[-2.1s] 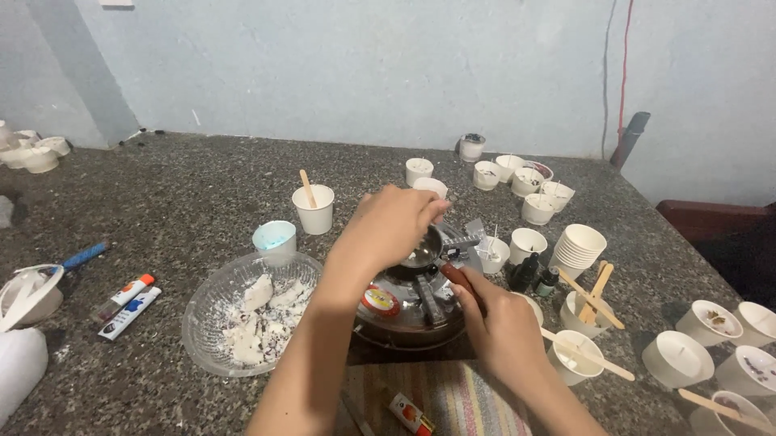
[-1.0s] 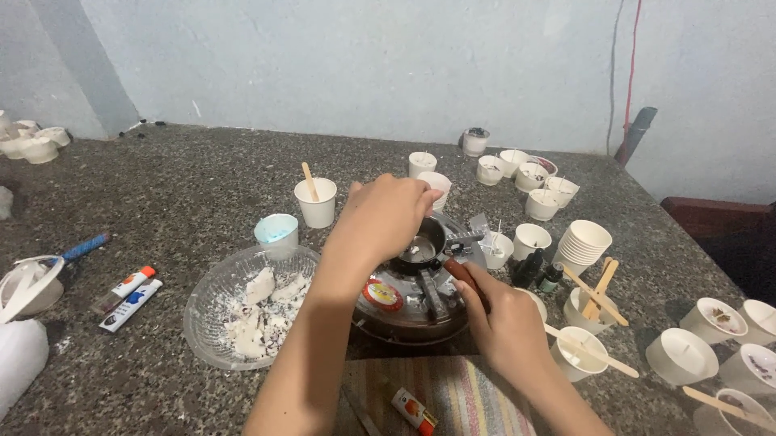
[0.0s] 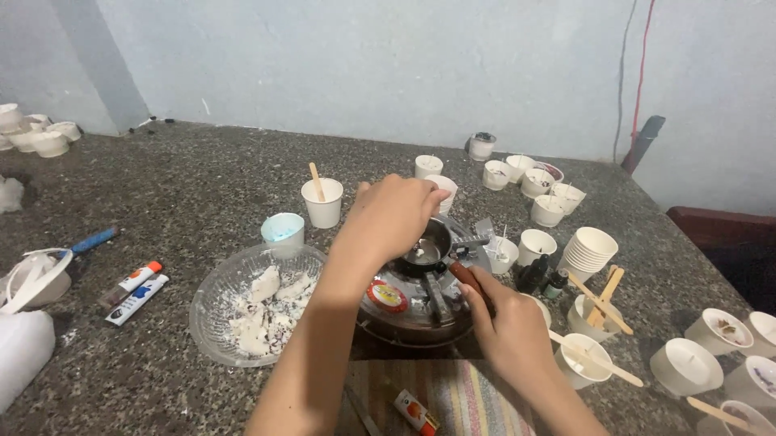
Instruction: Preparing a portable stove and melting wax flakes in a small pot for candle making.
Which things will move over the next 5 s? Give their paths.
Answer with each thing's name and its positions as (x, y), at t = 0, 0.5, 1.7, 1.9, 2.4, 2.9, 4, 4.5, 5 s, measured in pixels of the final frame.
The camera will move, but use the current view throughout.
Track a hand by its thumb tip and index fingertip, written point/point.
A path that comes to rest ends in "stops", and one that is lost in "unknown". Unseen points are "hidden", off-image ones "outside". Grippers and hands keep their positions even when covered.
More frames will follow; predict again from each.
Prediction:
small black pot with wooden handle: (430, 248) (431, 248) (431, 249) (431, 249) (432, 250) (437, 257) (435, 251) (447, 235) (445, 223)
left hand: (445, 190)/(422, 222) (446, 188)/(430, 213) (452, 191)/(437, 211) (457, 195)/(435, 220) (449, 194)/(432, 221) (468, 206)/(450, 225) (458, 199)/(438, 224) (473, 205)/(470, 210) (428, 170)/(428, 203)
right hand: (465, 287)/(461, 270) (466, 287)/(458, 272) (465, 288)/(458, 273) (465, 288)/(457, 269) (465, 288)/(458, 271) (465, 288)/(459, 269) (465, 287)/(453, 273) (477, 280)/(473, 252) (482, 280)/(485, 253)

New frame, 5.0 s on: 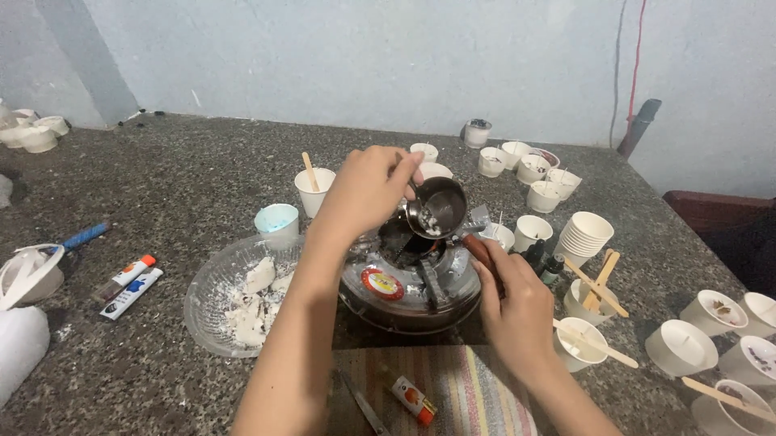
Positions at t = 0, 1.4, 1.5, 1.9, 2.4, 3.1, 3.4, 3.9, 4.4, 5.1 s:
small black pot with wooden handle: (439, 210) (441, 219) (441, 219) (445, 220) (444, 219) (442, 216) (452, 230) (448, 213) (437, 208) (442, 208)
small metal spoon: (418, 200) hidden hidden hidden hidden hidden hidden hidden (410, 186) (436, 184)
left hand: (421, 155)/(421, 189) (455, 172)/(442, 178) (456, 179)/(442, 190) (456, 193)/(455, 194) (456, 187)/(452, 192) (468, 173)/(462, 176) (486, 209)/(473, 222) (460, 175)/(447, 206) (414, 147)/(413, 182) (438, 143)/(441, 177)

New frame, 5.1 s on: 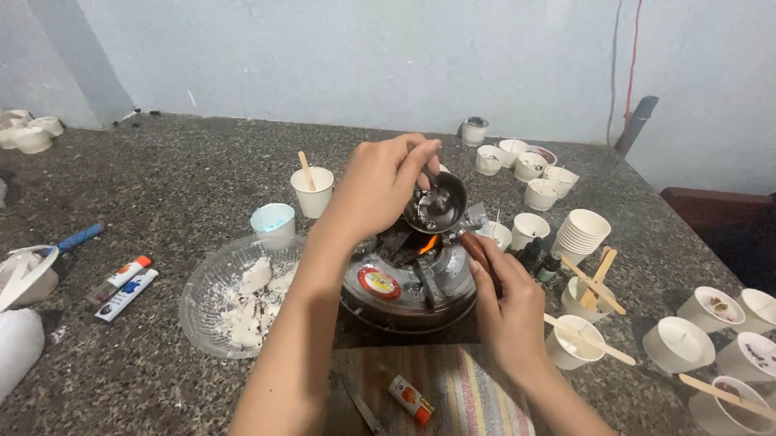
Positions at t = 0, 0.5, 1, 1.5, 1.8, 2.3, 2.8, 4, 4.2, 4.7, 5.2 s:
small black pot with wooden handle: (438, 206) (434, 207) (435, 208) (441, 203) (445, 201) (441, 206) (448, 201) (456, 194) (445, 197) (439, 207) (439, 206)
small metal spoon: (430, 182) (414, 187) (421, 181) (429, 175) (423, 187) hidden hidden (441, 186) (417, 183) (423, 189) (429, 195)
left hand: (432, 141)/(436, 175) (423, 151)/(416, 182) (448, 161)/(445, 160) (426, 131)/(432, 163) (421, 143)/(428, 176) (455, 163)/(455, 165) (457, 163)/(444, 173) (435, 138)/(445, 171) (420, 136)/(420, 169) (453, 162)/(441, 171) (425, 140)/(436, 175)
right hand: (474, 263)/(467, 231) (473, 264)/(474, 231) (472, 264)/(474, 232) (479, 262)/(479, 231) (483, 259)/(482, 228) (477, 261)/(476, 230) (482, 256)/(477, 228) (488, 256)/(484, 225) (482, 259)/(481, 227) (474, 261)/(468, 233) (474, 262)/(473, 234)

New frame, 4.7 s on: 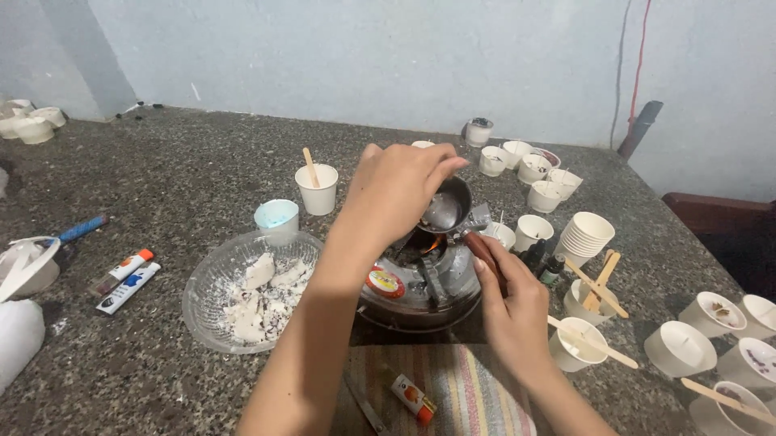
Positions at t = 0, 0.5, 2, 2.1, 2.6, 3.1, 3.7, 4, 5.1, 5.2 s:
left hand: (461, 162)/(448, 171) (433, 139)/(443, 174) (450, 159)/(451, 172) (460, 170)/(457, 192) (464, 168)/(459, 190) (450, 167)/(445, 183) (459, 175)/(453, 200) (440, 168)/(422, 188) (445, 162)/(434, 181) (454, 167)/(455, 178)

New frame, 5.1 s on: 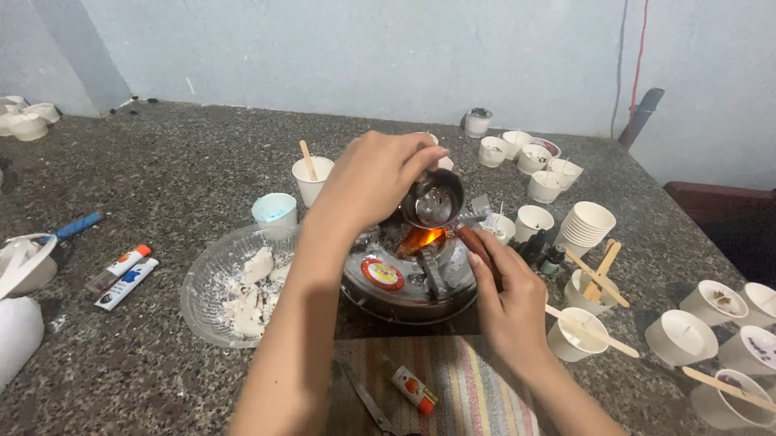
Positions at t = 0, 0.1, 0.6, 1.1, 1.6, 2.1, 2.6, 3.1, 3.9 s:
small black pot with wooden handle: (435, 201) (437, 203) (438, 202) (437, 199) (440, 197) (439, 193) (449, 189) stops
small metal spoon: (424, 179) (432, 191) (431, 186) (429, 181) (423, 187) (388, 178) (417, 184) (419, 185) (417, 174)
left hand: (443, 152)/(433, 172) (452, 158)/(454, 169) (457, 161)/(456, 172) (448, 153)/(443, 163) (444, 153)/(427, 176) (390, 135)/(398, 163) (395, 150)/(405, 177) (394, 149)/(395, 196) (386, 144)/(397, 175)
right hand: (474, 257)/(473, 228) (475, 259)/(473, 229) (475, 258)/(471, 230) (475, 258)/(476, 229) (478, 255)/(475, 225) (478, 257)/(479, 226) (484, 256)/(486, 227) (486, 256)/(486, 227) (494, 250)/(494, 221)

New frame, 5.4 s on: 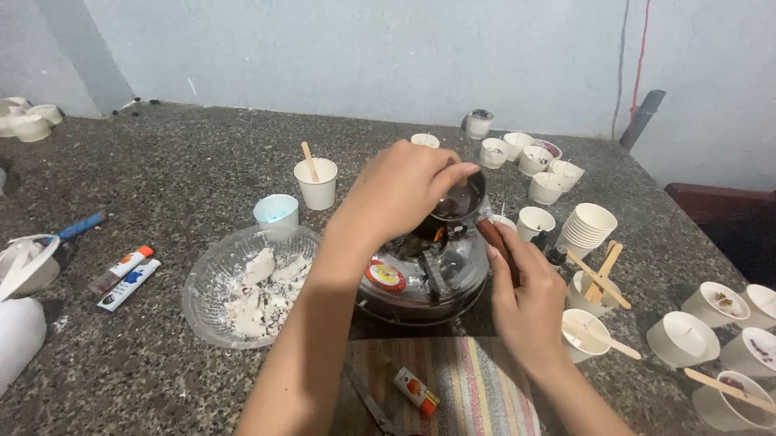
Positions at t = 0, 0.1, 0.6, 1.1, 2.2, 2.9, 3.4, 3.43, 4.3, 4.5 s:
small black pot with wooden handle: (460, 195) (459, 195) (452, 197) (453, 197) (445, 197) (452, 198) (452, 198) (451, 198) (448, 199) (444, 199)
left hand: (468, 168)/(459, 187) (474, 163)/(468, 185) (469, 161)/(470, 180) (471, 160)/(468, 182) (454, 151)/(436, 164) (467, 162)/(455, 191) (465, 160)/(453, 187) (463, 158)/(451, 184) (456, 157)/(446, 185) (453, 149)/(448, 172)

